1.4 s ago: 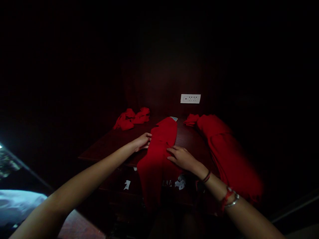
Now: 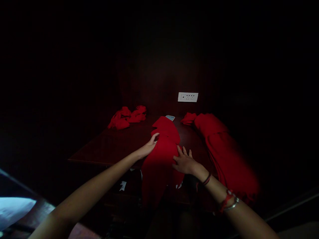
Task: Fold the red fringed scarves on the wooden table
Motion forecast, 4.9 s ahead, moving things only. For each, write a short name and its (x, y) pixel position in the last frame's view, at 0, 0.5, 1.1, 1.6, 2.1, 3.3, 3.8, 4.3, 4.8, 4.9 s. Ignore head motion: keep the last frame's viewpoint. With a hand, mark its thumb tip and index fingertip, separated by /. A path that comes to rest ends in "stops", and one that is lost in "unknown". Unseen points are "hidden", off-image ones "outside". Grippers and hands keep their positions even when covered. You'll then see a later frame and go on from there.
red fringed scarf: (163, 154) (164, 156) (170, 154) (170, 157) (167, 154) (164, 153) stops
left hand: (161, 141)/(159, 133) (156, 152)/(154, 151) (157, 145)/(156, 145) (157, 149)/(155, 152) (158, 144)/(156, 140) (150, 142)/(153, 136) (151, 141)/(155, 138) (154, 144)/(159, 142) (155, 143)/(157, 143) (153, 145)/(155, 144)
right hand: (169, 165)/(171, 158) (170, 160)/(172, 151) (183, 137)/(181, 138) (181, 146)/(183, 138) (182, 139)/(182, 134) (179, 139)/(176, 135) (177, 140)/(175, 135) (172, 140)/(171, 136) (174, 139)/(173, 135) (178, 142)/(175, 138)

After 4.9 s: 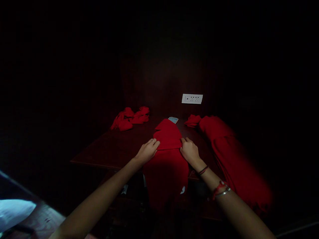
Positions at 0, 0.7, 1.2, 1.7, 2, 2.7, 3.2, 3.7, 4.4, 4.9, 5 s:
left hand: (156, 148)/(159, 147) (155, 145)/(160, 142) (164, 150)/(163, 134) (163, 153)/(162, 138) (158, 158)/(160, 140) (158, 153)/(155, 147) (160, 147)/(157, 145) (162, 145)/(164, 137) (163, 144)/(167, 138) (154, 133)/(156, 130) (152, 132)/(154, 130)
right hand: (182, 146)/(180, 141) (175, 155)/(173, 141) (167, 152)/(172, 138) (167, 154)/(168, 142) (168, 155)/(167, 145) (183, 156)/(183, 145) (182, 149)/(186, 139) (180, 147)/(181, 138) (174, 152)/(171, 142) (167, 146)/(164, 141) (161, 146)/(159, 142)

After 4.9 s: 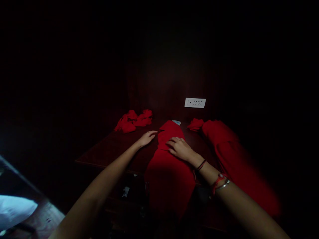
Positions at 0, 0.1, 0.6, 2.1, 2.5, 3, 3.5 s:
left hand: (157, 136)/(158, 132) (155, 134)/(157, 133) (159, 134)/(162, 134) (161, 159)/(158, 152) (159, 154)/(160, 154) (161, 151)/(159, 147) (158, 141)/(158, 137)
right hand: (169, 149)/(166, 144) (164, 148)/(162, 145) (160, 150)/(160, 151) (187, 158)/(189, 148) (188, 157)/(189, 146) (191, 153)/(193, 143) (172, 145)/(173, 137)

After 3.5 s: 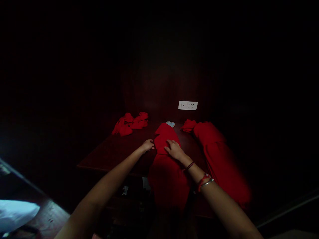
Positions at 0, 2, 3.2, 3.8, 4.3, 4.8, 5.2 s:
red fringed scarf: (167, 161) (168, 149) (174, 160) (174, 160) (161, 157) (163, 158) (162, 160)
left hand: (153, 144)/(154, 140) (159, 131)/(153, 124) (165, 152)/(159, 142) (167, 150)/(159, 139) (156, 143)/(149, 135) (153, 153)/(152, 141) (156, 161)/(153, 146)

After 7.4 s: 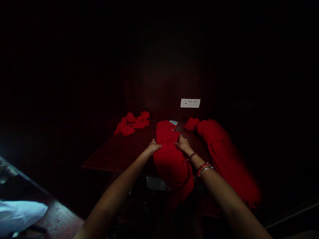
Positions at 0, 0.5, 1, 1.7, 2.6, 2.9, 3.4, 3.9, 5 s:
right hand: (176, 144)/(177, 139) (175, 143)/(176, 141) (178, 141)/(177, 139) (176, 157)/(177, 143) (182, 158)/(180, 147) (183, 152)/(179, 141) (180, 165)/(177, 156) (190, 162)/(185, 153) (174, 151)/(174, 145)

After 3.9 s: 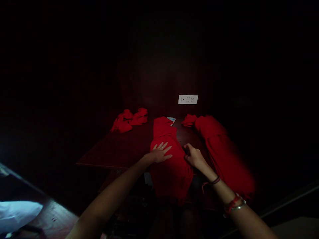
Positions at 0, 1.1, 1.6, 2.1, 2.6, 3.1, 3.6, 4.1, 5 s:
red fringed scarf: (169, 158) (168, 156) (168, 155) (168, 158) (168, 157) (168, 156) (164, 155) (169, 144) (172, 155)
left hand: (172, 157)/(171, 147) (164, 153)/(163, 145) (165, 153)/(163, 145) (161, 151)/(161, 153) (165, 152)/(165, 145) (150, 134)/(153, 133) (141, 131)/(142, 131) (153, 123)/(157, 125) (166, 143)/(162, 135)
right hand: (187, 157)/(183, 148) (171, 147)/(171, 141) (169, 149)/(165, 143) (170, 147)/(169, 149) (167, 151)/(165, 145) (168, 131)/(167, 133) (153, 136)/(155, 134) (171, 123)/(167, 123) (176, 143)/(178, 133)

